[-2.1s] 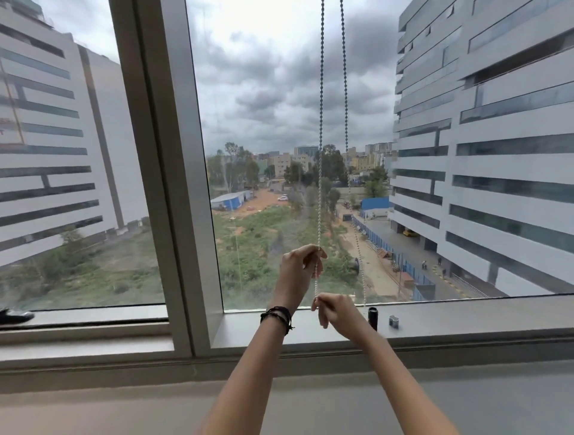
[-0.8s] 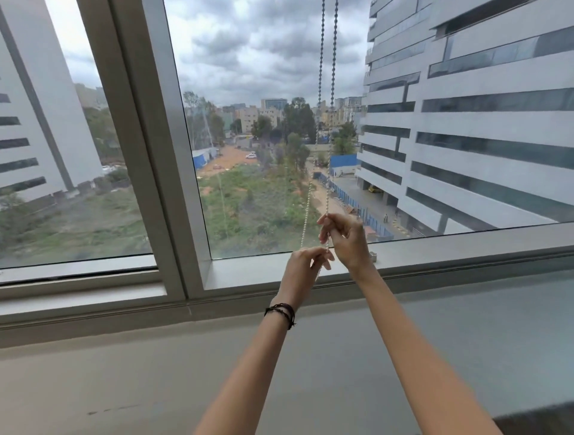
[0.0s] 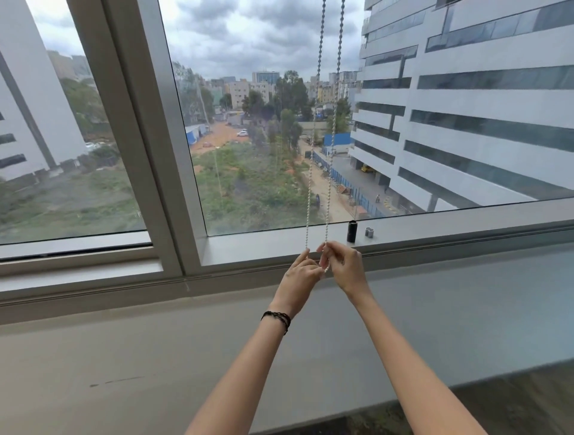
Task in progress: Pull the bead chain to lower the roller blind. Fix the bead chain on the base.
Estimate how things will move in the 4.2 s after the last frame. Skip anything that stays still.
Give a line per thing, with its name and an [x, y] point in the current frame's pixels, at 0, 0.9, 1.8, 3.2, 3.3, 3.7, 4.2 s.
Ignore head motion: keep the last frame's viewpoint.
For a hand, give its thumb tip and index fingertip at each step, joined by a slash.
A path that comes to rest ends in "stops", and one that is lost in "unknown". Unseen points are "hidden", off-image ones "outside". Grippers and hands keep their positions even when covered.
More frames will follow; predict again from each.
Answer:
white bead chain: [323, 144] [327, 164] [319, 172] [317, 169] [316, 169] [321, 169] [333, 167]
black cylindrical chain weight: [352, 231] [352, 231] [352, 231] [332, 254] [330, 254] [326, 242] [329, 230]
left hand: [308, 280]/[321, 278] [335, 259]/[338, 251] [337, 241]/[330, 248] [331, 240]/[329, 236] [331, 239]/[329, 235] [335, 233]/[328, 230] [337, 225]/[331, 218]
right hand: [325, 247]/[319, 253] [324, 241]/[321, 238] [362, 234]/[360, 225] [330, 253]/[327, 243] [329, 253]/[326, 243] [325, 245]/[324, 235] [331, 236]/[333, 228]

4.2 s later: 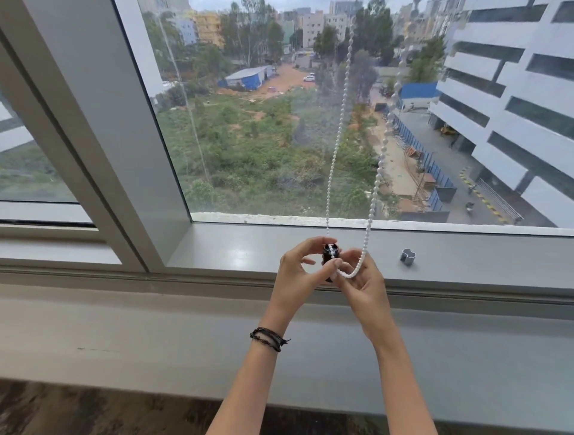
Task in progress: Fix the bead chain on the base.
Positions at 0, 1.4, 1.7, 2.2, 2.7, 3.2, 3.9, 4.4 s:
white bead chain: [357, 157] [357, 153] [361, 153] [363, 151] [352, 152] [358, 152] [354, 152] [335, 153]
small silver weight cap: [407, 257] [404, 257] [409, 257] [344, 231] [335, 247] stops
left hand: [342, 259]/[338, 242] [342, 265]/[338, 239] [343, 267]/[339, 240] [346, 269]/[342, 241] [344, 271]/[339, 253] [345, 270]/[340, 252] [340, 272]/[343, 247] [340, 264]/[337, 231]
right hand: [332, 270]/[339, 257] [405, 265]/[402, 253] [402, 257]/[403, 254] [346, 238]/[350, 225] [339, 249]/[332, 236] [342, 249]/[332, 238] [338, 255]/[332, 243] [339, 250]/[334, 242]

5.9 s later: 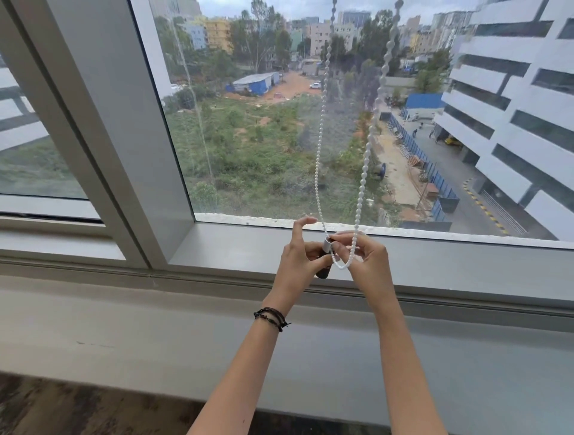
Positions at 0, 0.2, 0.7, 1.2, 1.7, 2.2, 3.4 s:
white bead chain: [343, 152] [336, 145] [336, 145] [334, 154] [327, 159] stops
black cylindrical chain weight: [324, 265] [323, 266] [323, 274] [318, 290] [311, 290] [312, 293] [316, 302]
small silver weight cap: [328, 246] [326, 248] [327, 257] [320, 273] [314, 275] [314, 277] [318, 285]
left hand: [337, 254]/[319, 224] [335, 256]/[316, 221] [332, 266]/[319, 231] [328, 289]/[324, 262] [310, 284]/[316, 265] [308, 285]/[310, 272] [304, 281]/[311, 276]
right hand: [333, 243]/[329, 238] [331, 245]/[326, 236] [336, 257]/[328, 244] [330, 274]/[322, 264] [316, 288]/[314, 277] [318, 290]/[314, 281] [343, 279]/[324, 279]

